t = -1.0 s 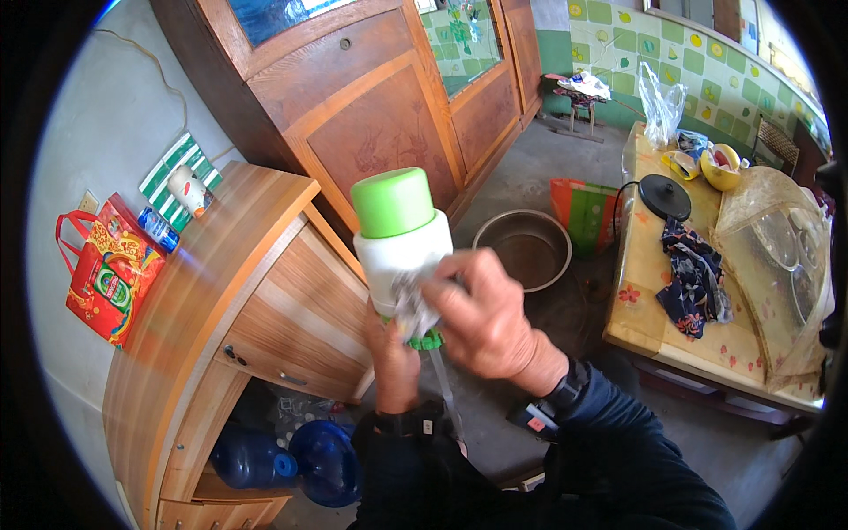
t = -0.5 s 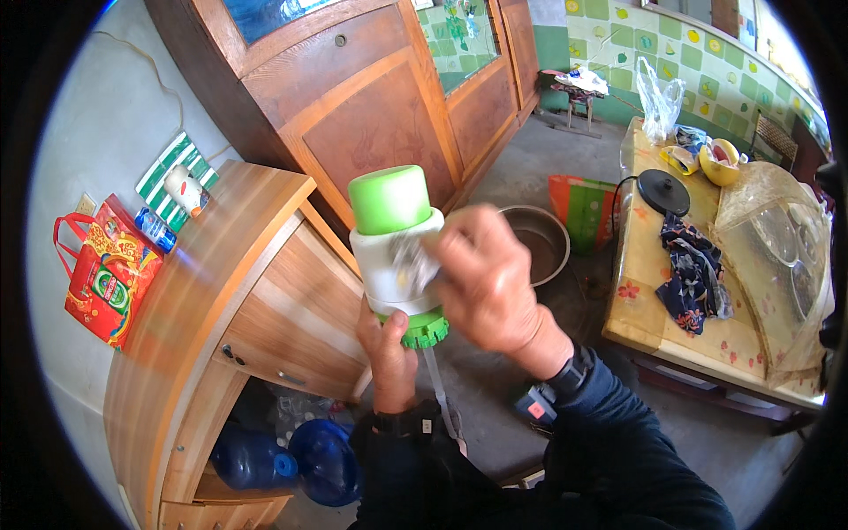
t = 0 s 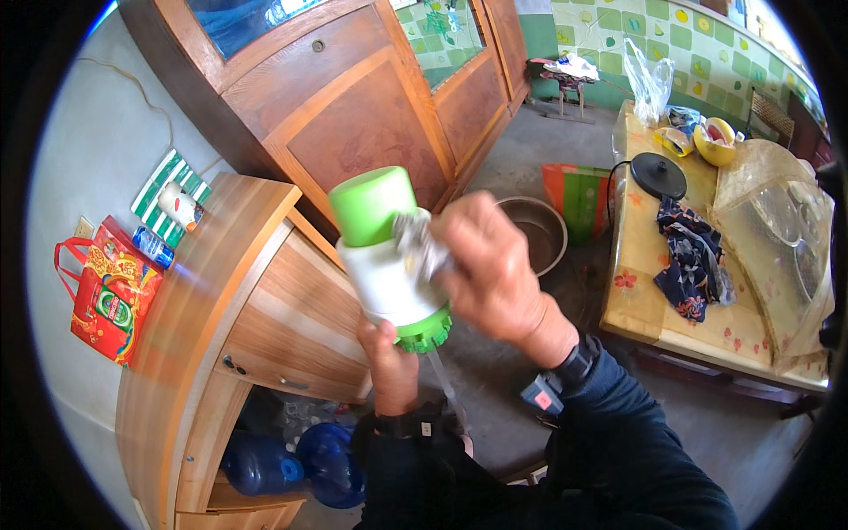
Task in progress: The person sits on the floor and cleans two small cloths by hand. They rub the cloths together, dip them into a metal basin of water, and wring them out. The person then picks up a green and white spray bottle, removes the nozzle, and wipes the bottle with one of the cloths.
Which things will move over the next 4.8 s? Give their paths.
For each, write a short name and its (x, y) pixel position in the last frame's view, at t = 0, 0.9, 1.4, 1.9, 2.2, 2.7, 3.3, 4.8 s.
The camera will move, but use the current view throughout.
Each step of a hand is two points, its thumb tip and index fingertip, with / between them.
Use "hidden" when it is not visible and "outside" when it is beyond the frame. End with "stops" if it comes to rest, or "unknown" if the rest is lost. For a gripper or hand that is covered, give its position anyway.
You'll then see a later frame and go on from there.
green and white water pump: (391, 257) (369, 262) (400, 263) (393, 265) (400, 265) (359, 257) (368, 256) (357, 266)
crumpled gray cloth: (420, 245) (400, 297) (458, 213) (435, 261) (459, 228) (384, 320) (407, 291) (434, 255)
left hand: (378, 323)/(381, 284) (360, 325)/(373, 291) (390, 334)/(385, 284) (393, 337)/(370, 278) (388, 341)/(384, 284) (359, 322)/(364, 287) (372, 316)/(358, 284) (327, 321)/(348, 286)
right hand: (445, 270)/(429, 238) (426, 309)/(411, 280) (456, 224)/(449, 206) (452, 267)/(435, 239) (446, 232)/(446, 228) (419, 321)/(397, 303) (424, 298)/(411, 275) (430, 252)/(421, 239)

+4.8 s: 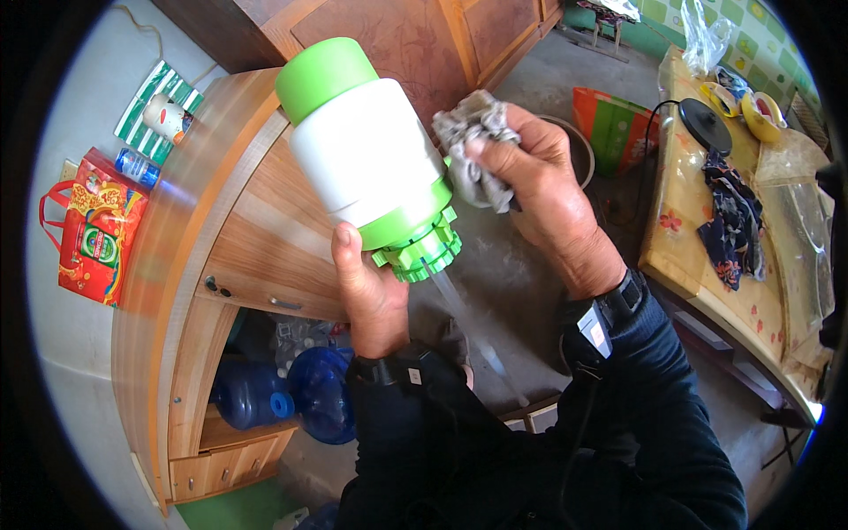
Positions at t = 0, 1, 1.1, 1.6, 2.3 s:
green and white water pump: (368, 159) (334, 160) (335, 160) (346, 160) (266, 196)
crumpled gray cloth: (474, 146) (440, 207) (428, 216) (420, 249) (466, 195)
left hand: (326, 227)/(354, 186) (314, 228)/(338, 187) (315, 228)/(340, 187) (349, 219)/(346, 191) (244, 267)/(267, 207)
right hand: (471, 140)/(458, 124) (460, 213)/(450, 187) (454, 223)/(443, 197) (445, 244)/(436, 223) (470, 200)/(466, 183)

